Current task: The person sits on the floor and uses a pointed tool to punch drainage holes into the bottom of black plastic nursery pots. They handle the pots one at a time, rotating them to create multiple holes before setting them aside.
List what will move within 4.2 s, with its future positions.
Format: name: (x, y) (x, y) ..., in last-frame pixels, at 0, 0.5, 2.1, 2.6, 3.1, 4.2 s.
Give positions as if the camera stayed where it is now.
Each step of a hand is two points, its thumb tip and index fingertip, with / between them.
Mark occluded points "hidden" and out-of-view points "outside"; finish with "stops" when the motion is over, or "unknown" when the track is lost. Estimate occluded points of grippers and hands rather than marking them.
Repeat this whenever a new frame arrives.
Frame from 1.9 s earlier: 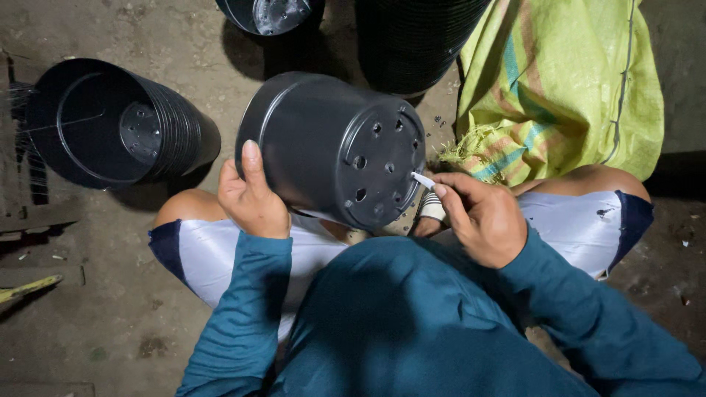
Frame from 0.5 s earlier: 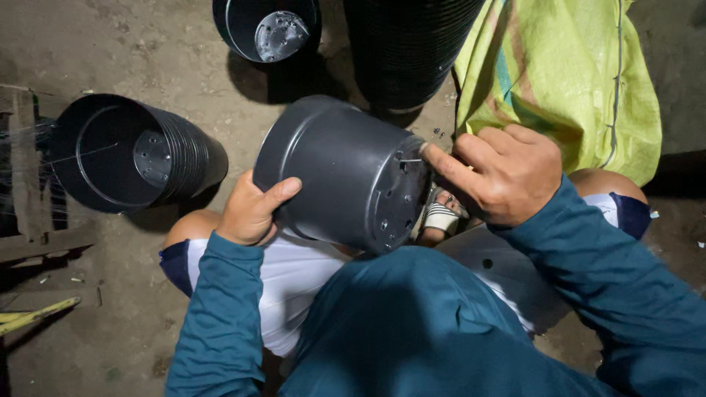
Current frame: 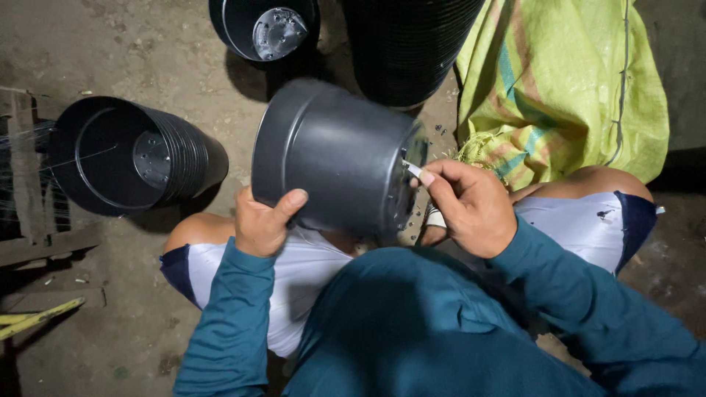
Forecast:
small pointed knife: (418, 172) (421, 191) (432, 180) (427, 175) (425, 178) (460, 155)
black plastic nursery pot: (336, 161) (330, 133) hidden hidden hidden hidden
black plastic nursery pot: (266, 20) (266, 20) (266, 20) (266, 20) outside (325, 142)
left hand: (302, 195)/(302, 178) (314, 211)/(309, 196) unknown
right hand: (427, 178)/(416, 186) (432, 180)/(417, 200) (425, 189)/(442, 186) (426, 183)/(444, 183) (421, 185)/(441, 184) (457, 162)/(467, 157)

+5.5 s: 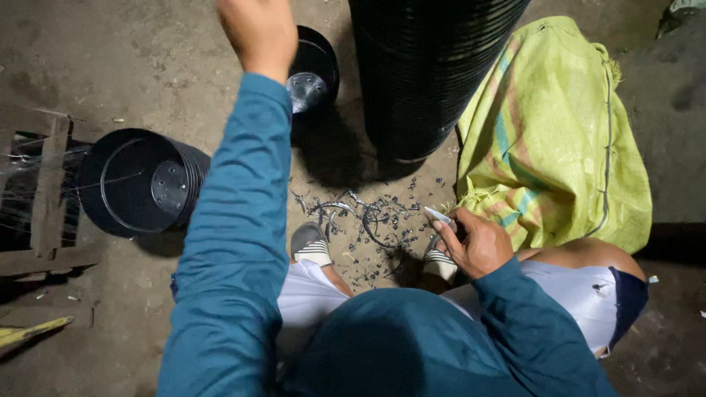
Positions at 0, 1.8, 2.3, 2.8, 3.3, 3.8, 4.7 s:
small pointed knife: (441, 217) (430, 224) (426, 224) (428, 224) (424, 224) (421, 225) (418, 209)
black plastic nursery pot: (306, 71) (296, 112) hidden hidden hidden hidden hidden
black plastic nursery pot: hidden (296, 65) (296, 65) (296, 65) (291, 67) (266, 36) (338, 225)
left hand: (303, 27)/outside (211, 67)/(232, 93) unknown
right hand: (437, 226)/(455, 230) (430, 233)/(447, 231) (427, 233)/(442, 230) (426, 230)/(444, 232) (424, 232)/(439, 230) (422, 232)/(439, 231) (434, 223)/(429, 204)

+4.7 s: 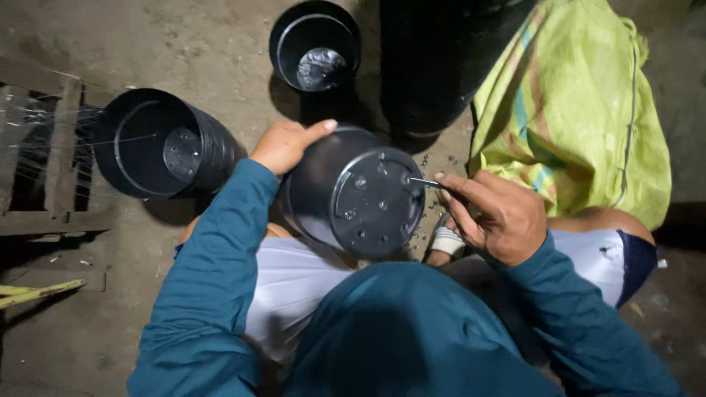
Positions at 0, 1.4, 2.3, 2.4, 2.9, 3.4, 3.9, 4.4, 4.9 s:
small pointed knife: (432, 184) (423, 204) (404, 232) (404, 228) (427, 211) (435, 194) (417, 249) (421, 222) (367, 210)
black plastic nursery pot: (353, 193) (360, 223) (348, 195) (350, 188) (347, 176) (363, 204) (360, 222) (349, 228) (352, 226)
left hand: (327, 125)/(311, 149) (364, 165)/(331, 178) (320, 155)/(291, 171) (315, 160)/(288, 174) (299, 161)/(283, 178) (323, 165)/(311, 187) (373, 156)/(334, 167) (389, 182)/(360, 171) (399, 185)/(376, 175)
right hand: (449, 199)/(445, 179) (442, 218)/(422, 191) (414, 236)/(402, 253) (414, 233)/(401, 249) (408, 225)/(417, 207) (414, 199)/(416, 199) (429, 254)/(428, 223) (428, 240)/(435, 215) (407, 248)/(372, 204)

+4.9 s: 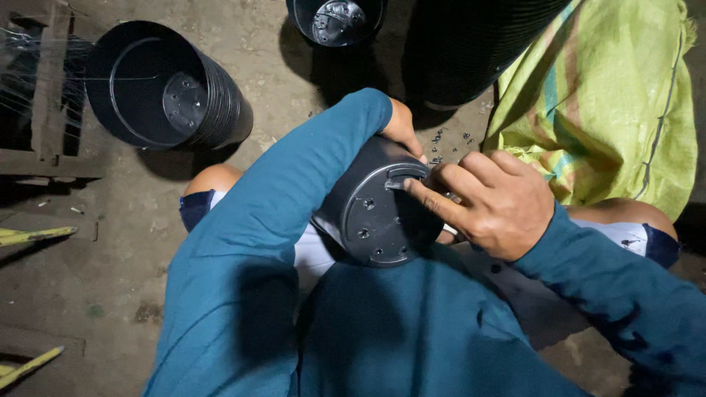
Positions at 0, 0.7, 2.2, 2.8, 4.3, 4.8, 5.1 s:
small pointed knife: (399, 185) (429, 191) (425, 178) (424, 179) (424, 234) (431, 227) (442, 191)
black plastic nursery pot: (377, 201) (377, 205) (376, 202) (374, 203) (372, 191) (371, 159) (366, 117)
left hand: (420, 163)/(394, 149) (414, 160)/(395, 147) (407, 152)/(383, 141) (408, 156)/(385, 144) (391, 135)/(362, 127) (344, 89)/(318, 114) (295, 61)/(301, 85)
right hand: (438, 230)/(407, 179) (447, 204)/(437, 184) (423, 200)/(423, 204) (418, 191)/(419, 188) (440, 238)/(435, 236) (444, 224)/(425, 238) (462, 199)/(453, 198)

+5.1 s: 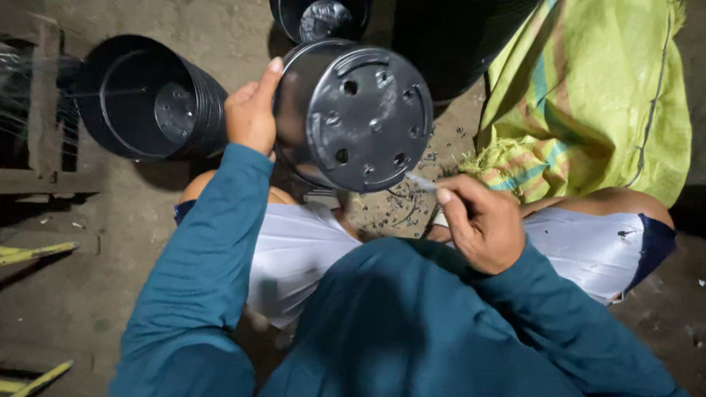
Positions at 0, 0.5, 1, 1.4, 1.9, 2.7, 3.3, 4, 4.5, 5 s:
small pointed knife: (426, 184) (445, 146) (437, 165) (439, 197) (433, 199) (439, 167) hidden hidden (459, 173) (474, 159)
black plastic nursery pot: (351, 117) (359, 143) (362, 177) (362, 182) (350, 135) (366, 148) (337, 120) (326, 115) hidden hidden
left hand: (276, 66)/(285, 89) (294, 85)/(297, 109) (328, 120)/(327, 132) (330, 128)/(320, 140) (309, 154)/(282, 148) (320, 161)/(328, 142) (319, 182)/(317, 175) (300, 172)/(292, 157) unknown
right hand: (446, 190)/(438, 190) (463, 164)/(456, 139) (450, 201)/(441, 161) (453, 203)/(440, 201) (444, 194)/(423, 202) (452, 175)/(455, 179) (447, 182)/(435, 201) (483, 138)/(480, 164) (447, 180)/(462, 189) (464, 169)/(467, 183)

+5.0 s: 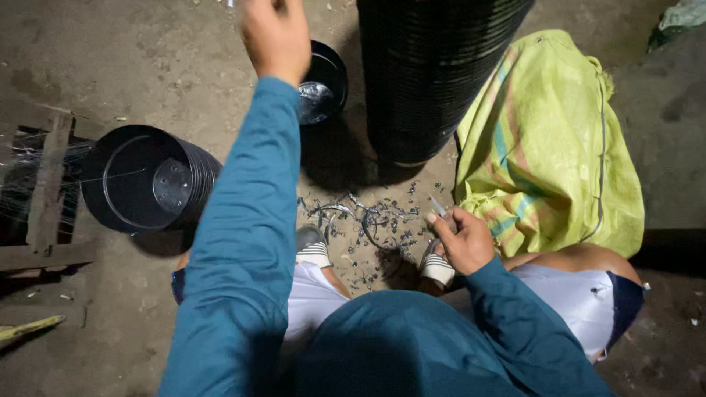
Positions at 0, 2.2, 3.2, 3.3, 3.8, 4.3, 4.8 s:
small pointed knife: (440, 210) (413, 221) (423, 213) (426, 210) (435, 188) (435, 192) hidden
black plastic nursery pot: hidden (312, 98) (305, 170) (305, 180) (352, 207) (363, 207) (351, 203)
left hand: outside (311, 74)/(291, 59) (292, 151)/(286, 148) (283, 152)/(282, 151) (290, 178)/(304, 177) (299, 181)/(314, 180) (360, 208)/(361, 209)
right hand: (432, 219)/(437, 232) (407, 230)/(425, 239) (414, 218)/(423, 225) (422, 209)/(426, 220) (431, 196)/(418, 202) (441, 198)/(431, 207) (380, 214)/(386, 198)

